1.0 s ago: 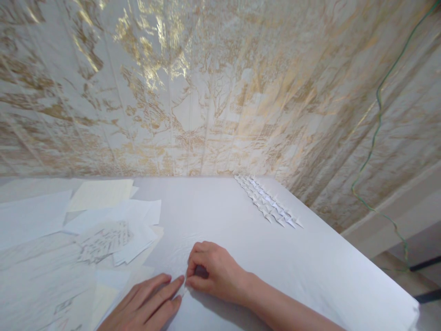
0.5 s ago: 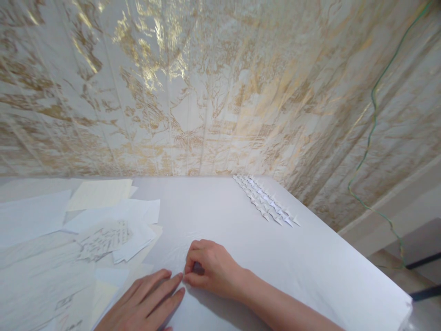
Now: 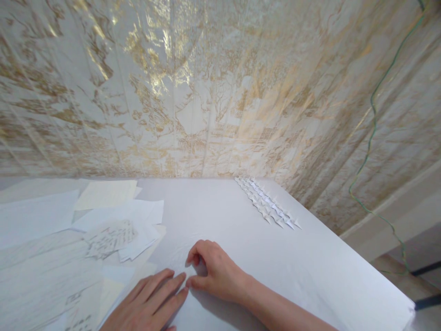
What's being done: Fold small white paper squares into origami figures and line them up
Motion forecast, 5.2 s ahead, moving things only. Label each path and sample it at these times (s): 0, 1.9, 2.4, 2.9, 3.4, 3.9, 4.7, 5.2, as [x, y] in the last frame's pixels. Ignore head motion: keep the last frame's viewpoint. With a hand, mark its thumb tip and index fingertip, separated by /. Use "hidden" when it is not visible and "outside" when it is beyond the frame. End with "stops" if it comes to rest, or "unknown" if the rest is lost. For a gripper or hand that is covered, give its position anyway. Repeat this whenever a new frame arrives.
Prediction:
small white folded paper square: [187, 279] [183, 284] [181, 289] [183, 290] [184, 289] [183, 289] [180, 287] [182, 283]
right hand: [190, 287]/[189, 266] [184, 274]/[186, 272] [186, 303]/[190, 303] [193, 308]/[187, 313] [190, 309]/[188, 307] [192, 314]/[190, 307] [194, 310]/[187, 305] [187, 309]/[185, 303]

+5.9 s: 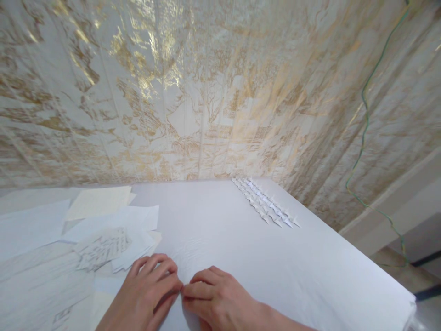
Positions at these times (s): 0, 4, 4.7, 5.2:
small white folded paper square: [181, 293] [193, 281] [183, 298] [179, 302]
right hand: [189, 316]/[185, 312] [200, 277]/[196, 270] [196, 304]/[192, 309] [198, 314]/[185, 322]

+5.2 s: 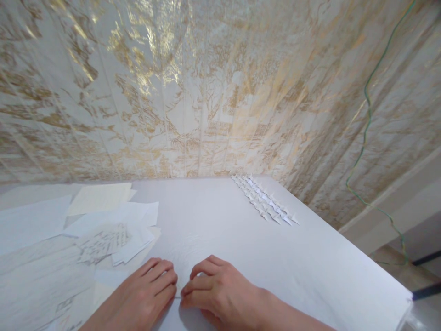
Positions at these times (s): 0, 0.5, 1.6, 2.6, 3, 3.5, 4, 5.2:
small white folded paper square: [178, 295] [178, 295] [179, 289] [180, 290] [181, 291] [180, 289] [181, 287] [164, 268]
left hand: [177, 285]/[177, 301] [176, 289]/[178, 303] [174, 278]/[175, 291] [174, 277]/[174, 290] [175, 278]/[174, 292] [176, 277]/[173, 289] [147, 305]/[177, 288] [161, 263]/[159, 277]
right hand: [195, 307]/[183, 313] [199, 303]/[185, 312] [193, 309]/[182, 307] [195, 307]/[183, 308] [196, 305]/[182, 307] [192, 308]/[181, 305] [190, 319]/[184, 303] [173, 270]/[169, 276]

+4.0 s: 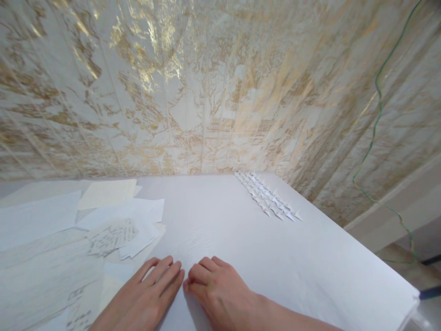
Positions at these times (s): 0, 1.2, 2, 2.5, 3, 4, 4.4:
small white folded paper square: [185, 279] [168, 262] [171, 270] [174, 266] [179, 264] [175, 265] [176, 268]
left hand: [153, 296]/[182, 281] [166, 256]/[164, 270] [171, 265]/[167, 275] [168, 277]/[169, 278] [176, 295]/[172, 307] [168, 263]/[167, 264] [168, 263]/[169, 270]
right hand: [194, 310]/[189, 295] [177, 264]/[174, 269] [172, 276]/[175, 277] [184, 264]/[177, 263] [180, 259]/[179, 260] [188, 261]/[182, 258] [189, 263]/[170, 264]

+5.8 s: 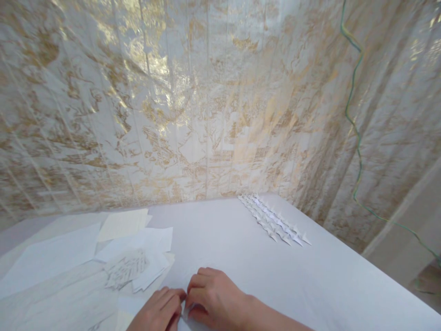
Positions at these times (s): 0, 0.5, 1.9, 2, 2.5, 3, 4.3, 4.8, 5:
small white folded paper square: [184, 309] [188, 306] [191, 305] [190, 304] [187, 304] [189, 305] [188, 289] stops
right hand: [188, 313]/[191, 313] [195, 302]/[190, 303] [190, 297]/[192, 298] [190, 300]/[191, 297] [191, 299]/[191, 296] [190, 299]/[191, 295] [191, 288]/[185, 284] [196, 283]/[187, 288] [195, 282]/[188, 285]

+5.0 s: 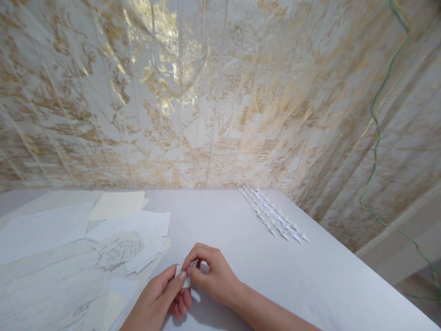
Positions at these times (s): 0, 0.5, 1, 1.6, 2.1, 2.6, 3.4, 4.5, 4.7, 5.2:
small white folded paper square: [183, 277] [182, 274] [183, 273] [184, 277] [184, 276] [185, 275] [188, 280] [188, 294] [185, 298] [195, 287]
left hand: [191, 268]/[190, 288] [189, 269]/[185, 291] [192, 267]/[185, 287] [190, 267]/[189, 290] [190, 268]/[188, 288] [194, 273]/[193, 285] [180, 297]/[183, 300] [185, 295]/[189, 308] [181, 290]/[188, 300] [189, 283]/[191, 293]
right hand: [191, 271]/[183, 274] [189, 264]/[192, 267] [185, 259]/[194, 265] [183, 261]/[193, 266] [186, 262]/[190, 254] [187, 265]/[189, 262] [202, 262]/[192, 259] [192, 303]/[191, 296] [187, 298]/[192, 297] [202, 282]/[199, 285]

